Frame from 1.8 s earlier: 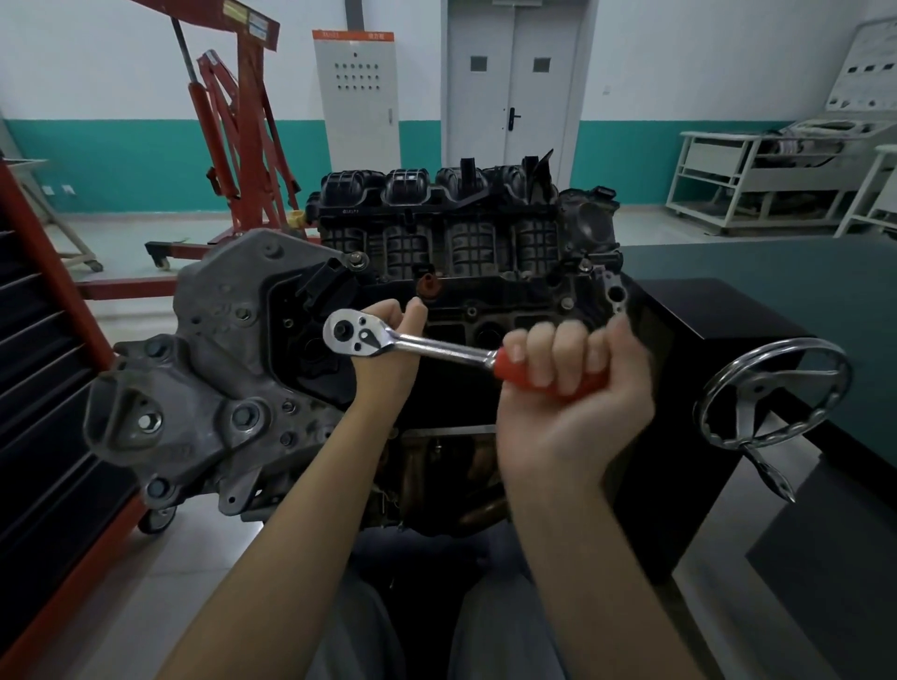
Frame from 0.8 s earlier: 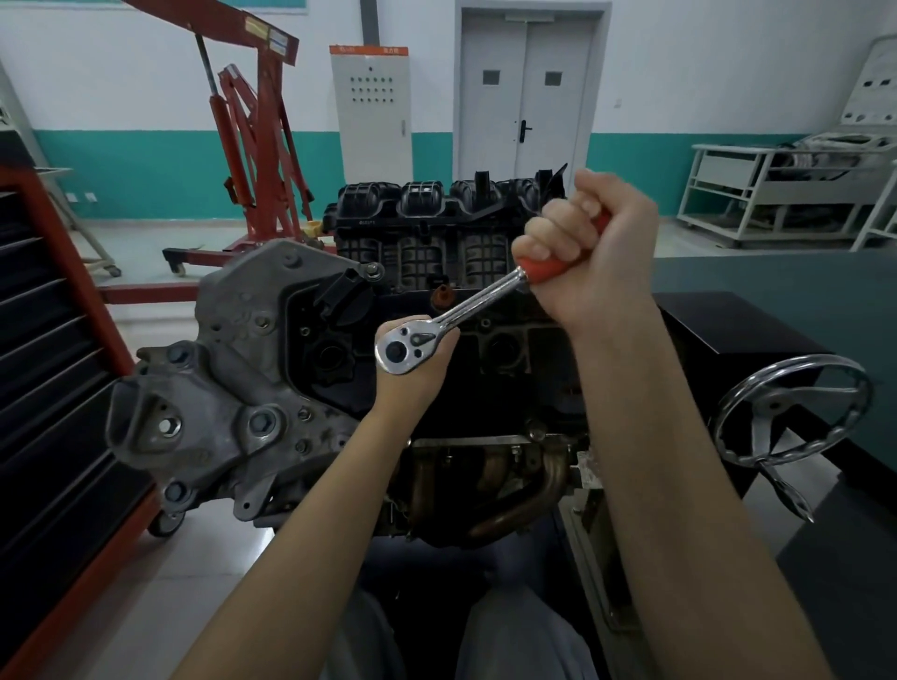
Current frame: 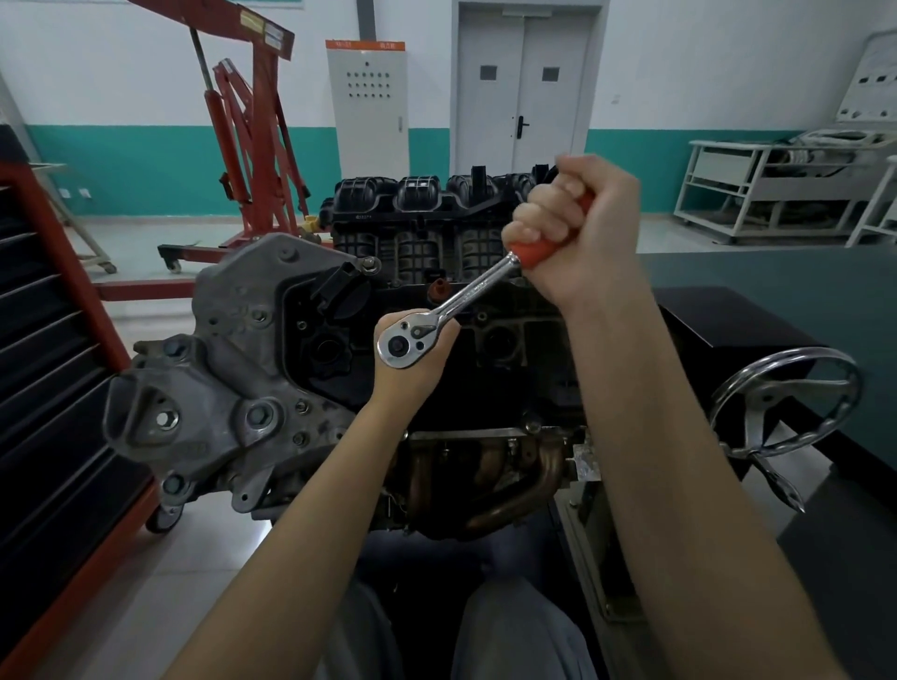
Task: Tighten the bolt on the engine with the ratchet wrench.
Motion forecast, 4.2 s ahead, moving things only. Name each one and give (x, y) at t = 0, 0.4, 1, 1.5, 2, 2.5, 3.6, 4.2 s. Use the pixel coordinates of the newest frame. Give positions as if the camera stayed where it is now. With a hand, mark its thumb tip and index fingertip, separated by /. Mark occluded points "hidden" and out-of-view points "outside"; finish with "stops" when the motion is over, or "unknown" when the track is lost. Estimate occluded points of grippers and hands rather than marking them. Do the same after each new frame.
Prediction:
chrome ratchet wrench with red handle: (485, 280) (483, 360) (484, 364) (492, 287) (492, 329) (484, 367) (493, 296) (489, 320)
left hand: (450, 317)/(429, 348) (442, 308)/(414, 344) (442, 315)/(418, 354) (447, 316)/(424, 344) (441, 313)/(417, 348) (445, 317)/(416, 346) (442, 305)/(433, 336) (424, 295)/(415, 328)
right hand: (549, 167)/(583, 195) (609, 324)/(612, 380) (609, 326)/(612, 379) (570, 182)/(596, 216) (602, 263)/(619, 307) (610, 337)/(614, 389) (591, 205)/(613, 242) (608, 256)/(623, 305)

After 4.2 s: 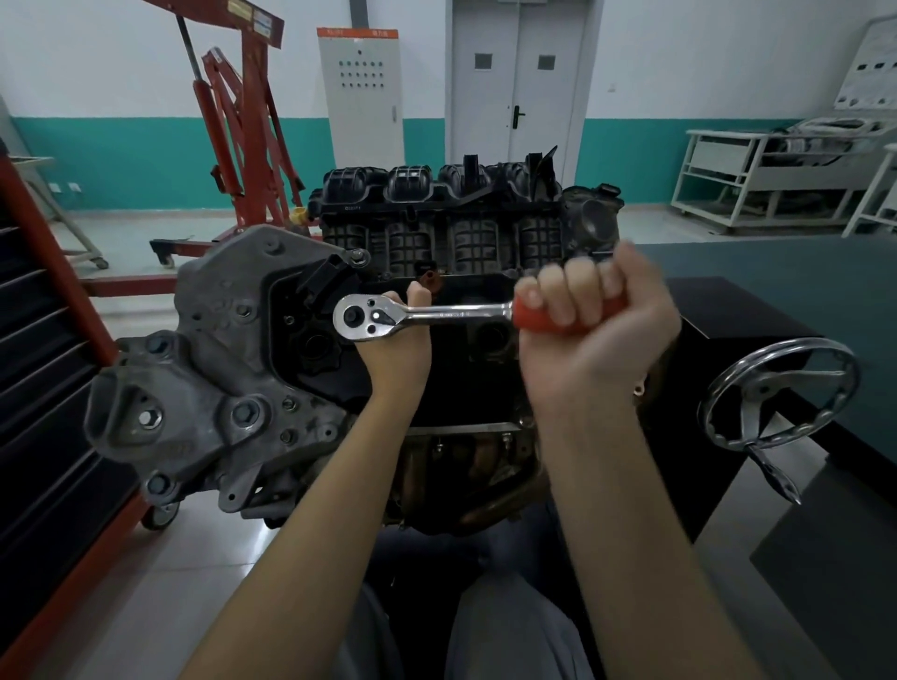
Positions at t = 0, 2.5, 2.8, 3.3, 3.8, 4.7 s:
chrome ratchet wrench with red handle: (478, 313) (492, 297) (470, 365) (485, 322) (483, 273) (484, 295)
left hand: (413, 287)/(404, 321) (421, 303)/(420, 320) (419, 298)/(409, 343) (428, 295)/(406, 334) (433, 301)/(424, 321) (430, 300)/(431, 315)
right hand: (600, 244)/(615, 295) (586, 200)/(608, 243) (605, 333)/(602, 394) (596, 249)/(611, 295) (573, 167)/(598, 205) (580, 203)/(602, 247)

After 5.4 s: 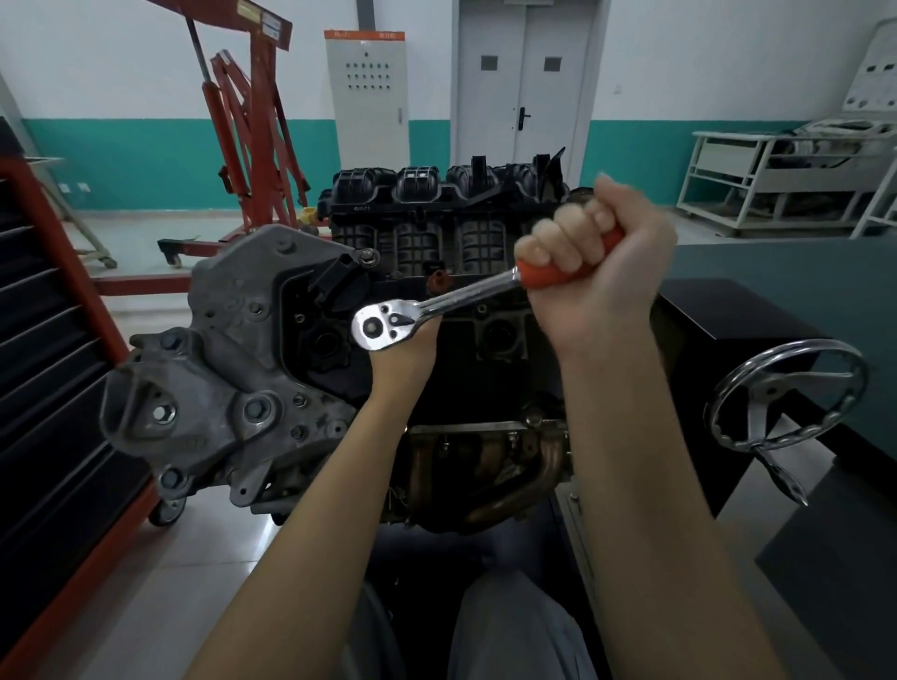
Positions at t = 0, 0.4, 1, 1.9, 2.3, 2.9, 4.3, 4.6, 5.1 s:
chrome ratchet wrench with red handle: (486, 287) (490, 327) (487, 355) (497, 305) (487, 333) (494, 277) (494, 275) (487, 362) (499, 291)
left hand: (434, 297)/(427, 313) (436, 300)/(417, 330) (443, 301)/(415, 328) (438, 295)/(422, 326) (437, 291)/(417, 331) (442, 299)/(426, 326) (446, 300)/(441, 324) (442, 301)/(413, 333) (449, 300)/(435, 319)
right hand: (581, 187)/(605, 228) (613, 274)/(625, 328) (618, 334)/(619, 391) (614, 242)/(630, 288) (609, 283)/(619, 331) (582, 176)/(604, 212) (579, 172)/(605, 205) (613, 336)/(615, 393) (589, 200)/(612, 236)

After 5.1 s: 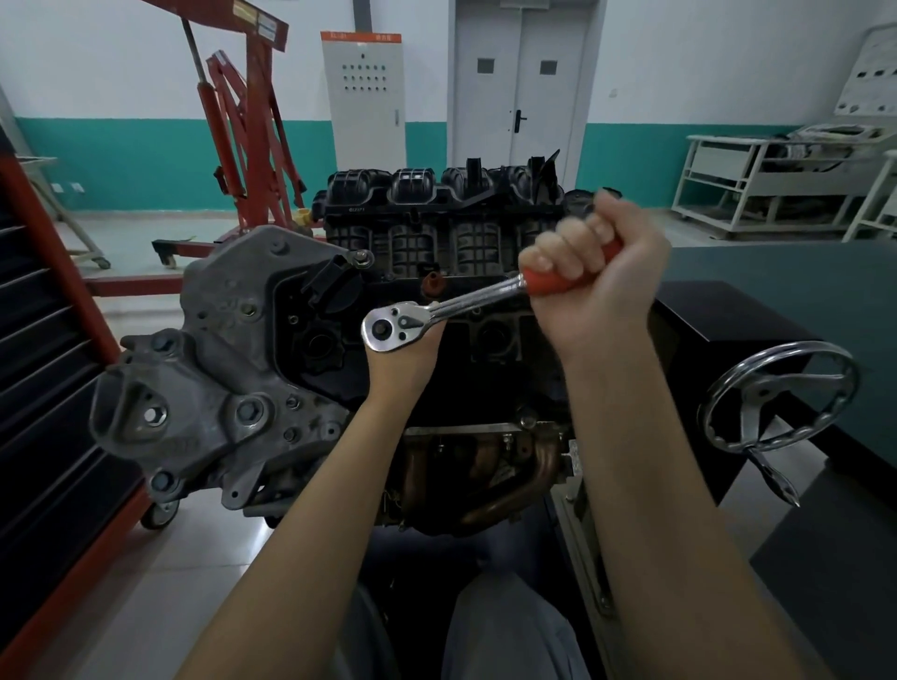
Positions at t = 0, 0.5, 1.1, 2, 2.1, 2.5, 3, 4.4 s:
chrome ratchet wrench with red handle: (492, 293) (496, 295) (490, 337) (493, 281) (493, 281) (489, 343) (483, 332) (487, 283)
left hand: (443, 302)/(429, 321) (442, 303)/(429, 324) (435, 302)/(411, 336) (446, 303)/(436, 332) (449, 302)/(439, 335) (438, 305)/(408, 334) (433, 304)/(409, 334) (439, 302)/(421, 333)
right hand: (581, 203)/(604, 239) (595, 211)/(617, 250) (613, 295)/(619, 344) (578, 187)/(604, 221) (577, 184)/(602, 217) (611, 309)/(618, 361) (600, 283)/(611, 330) (571, 183)/(597, 222)

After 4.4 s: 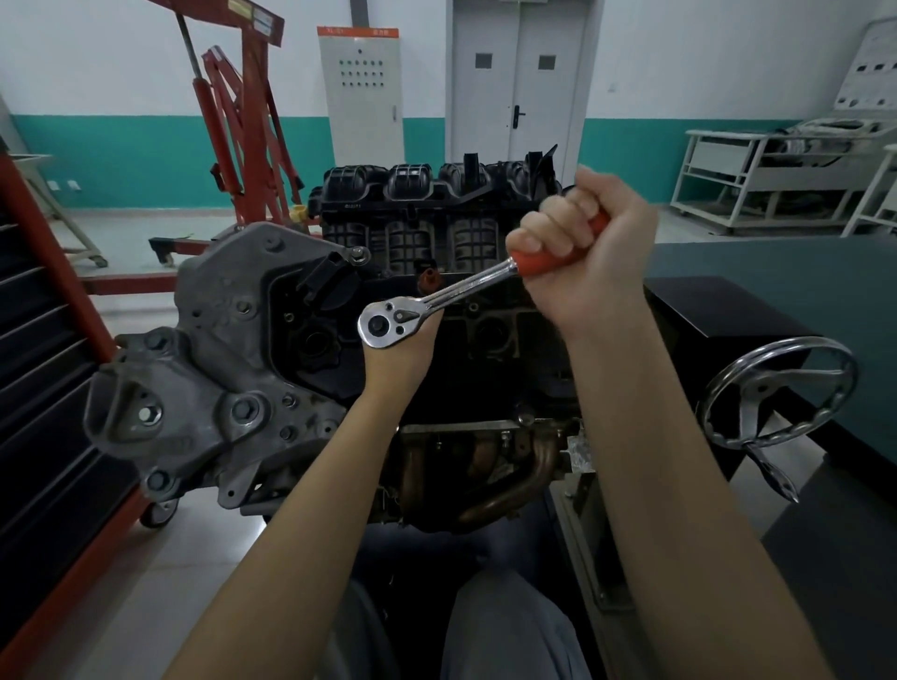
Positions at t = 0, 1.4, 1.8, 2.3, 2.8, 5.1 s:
chrome ratchet wrench with red handle: (484, 279) (484, 275) (473, 354) (483, 327) (481, 273) (477, 295)
right hand: (568, 178)/(594, 216) (561, 177)/(589, 207) (595, 323)/(605, 377) (596, 261)/(612, 311) (559, 172)/(586, 205) (565, 196)/(588, 234)

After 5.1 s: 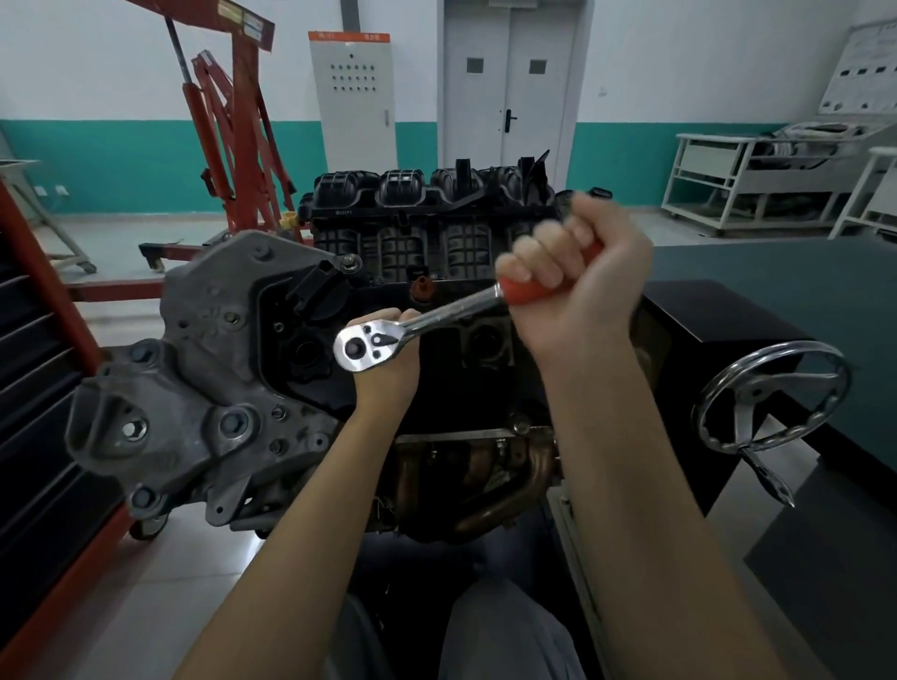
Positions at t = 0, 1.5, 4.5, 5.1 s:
chrome ratchet wrench with red handle: (469, 304) (477, 342) (592, 307) (596, 276)
left hand: (415, 312)/(408, 332) (421, 307)/(393, 345) (517, 300)/(516, 331) (509, 305)/(545, 303)
right hand: (558, 204)/(582, 243) (593, 279)/(608, 329) (707, 210)/(739, 255) (689, 166)/(727, 202)

